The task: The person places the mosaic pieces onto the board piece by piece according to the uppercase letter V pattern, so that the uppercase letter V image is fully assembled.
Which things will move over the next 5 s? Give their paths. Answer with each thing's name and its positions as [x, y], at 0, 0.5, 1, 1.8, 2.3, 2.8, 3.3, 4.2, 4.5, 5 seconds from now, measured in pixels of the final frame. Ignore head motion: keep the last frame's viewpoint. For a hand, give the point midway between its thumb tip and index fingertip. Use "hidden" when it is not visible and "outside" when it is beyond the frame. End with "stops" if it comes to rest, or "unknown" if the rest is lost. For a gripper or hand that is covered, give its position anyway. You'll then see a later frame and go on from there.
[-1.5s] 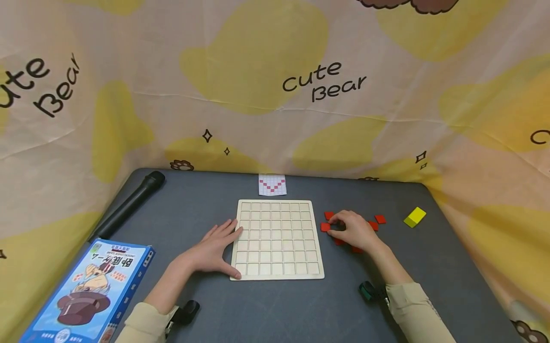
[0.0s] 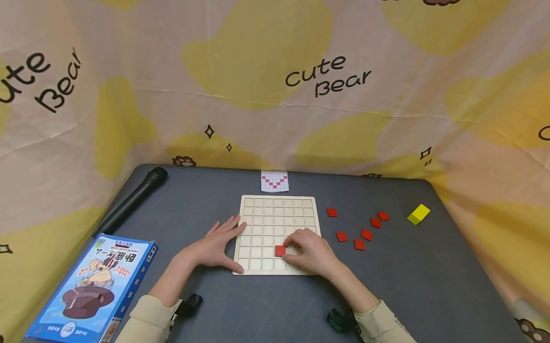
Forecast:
red square tile: [332, 212] [332, 212] [332, 212] [330, 212] [315, 215] [285, 228] [269, 239] stops
right hand: [281, 253] [284, 248] [326, 215] [332, 215] [315, 218] [285, 231] [269, 240] [279, 237] [301, 234] [335, 236]

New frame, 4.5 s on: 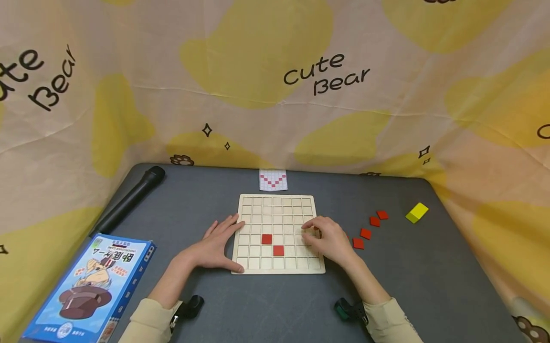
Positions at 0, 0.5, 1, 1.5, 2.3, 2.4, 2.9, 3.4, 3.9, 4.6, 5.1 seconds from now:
red square tile: [340, 235] [340, 235] [341, 234] [336, 233] [281, 231] [277, 231] [260, 228] stops
right hand: [300, 233] [334, 235] [341, 237] [336, 238] [281, 234] [277, 233] [260, 230] [257, 230] [258, 231] [307, 229] [343, 238]

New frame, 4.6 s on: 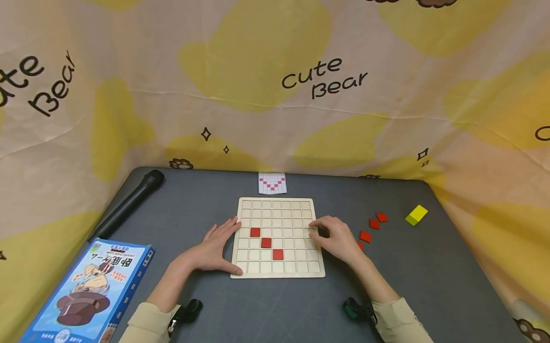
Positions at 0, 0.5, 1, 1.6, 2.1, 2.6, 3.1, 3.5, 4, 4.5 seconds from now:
red square tile: [360, 245] [360, 245] [357, 246] [356, 245] [340, 238] [315, 232] [289, 227] [268, 225] [251, 221] [246, 221]
right hand: [307, 232] [343, 241] [356, 248] [357, 248] [341, 242] [315, 235] [289, 229] [267, 227] [250, 223] [245, 223]

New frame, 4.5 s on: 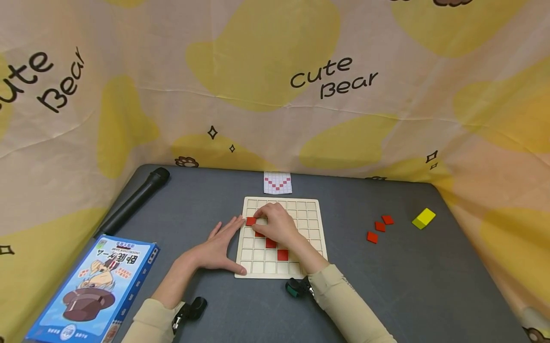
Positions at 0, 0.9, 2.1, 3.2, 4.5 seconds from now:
red square tile: [372, 237] [372, 237] hidden [373, 237] [330, 232]
right hand: [250, 223] [250, 221] [334, 230] [374, 240] [330, 235]

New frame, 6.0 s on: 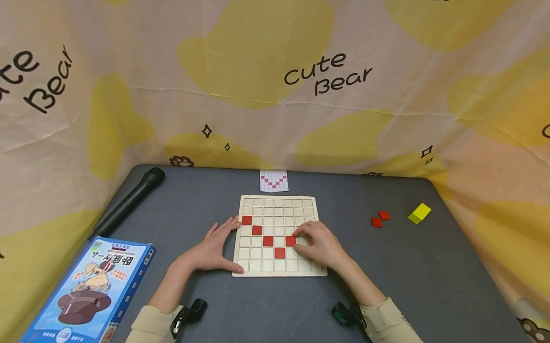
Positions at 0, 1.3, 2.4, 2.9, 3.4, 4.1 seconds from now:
red square tile: [376, 222] [377, 223] [356, 227] [325, 228] [303, 230] [301, 231]
right hand: [291, 243] [374, 226] [355, 229] [322, 230] [301, 232] [299, 232]

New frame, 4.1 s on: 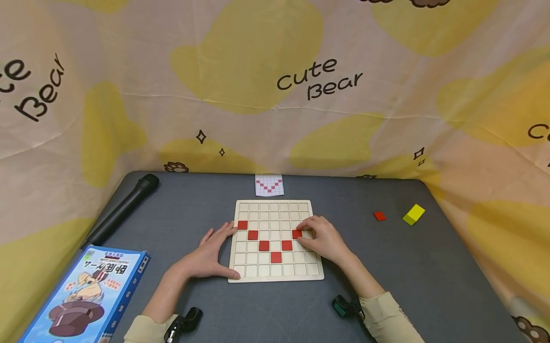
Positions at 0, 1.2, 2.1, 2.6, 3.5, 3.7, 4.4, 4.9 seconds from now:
red square tile: [379, 216] hidden [375, 216] [370, 217] [347, 218] [337, 219] [309, 225] [306, 225]
right hand: [295, 235] [360, 222] [375, 220] [370, 219] [346, 220] [336, 221] [307, 228] [305, 227]

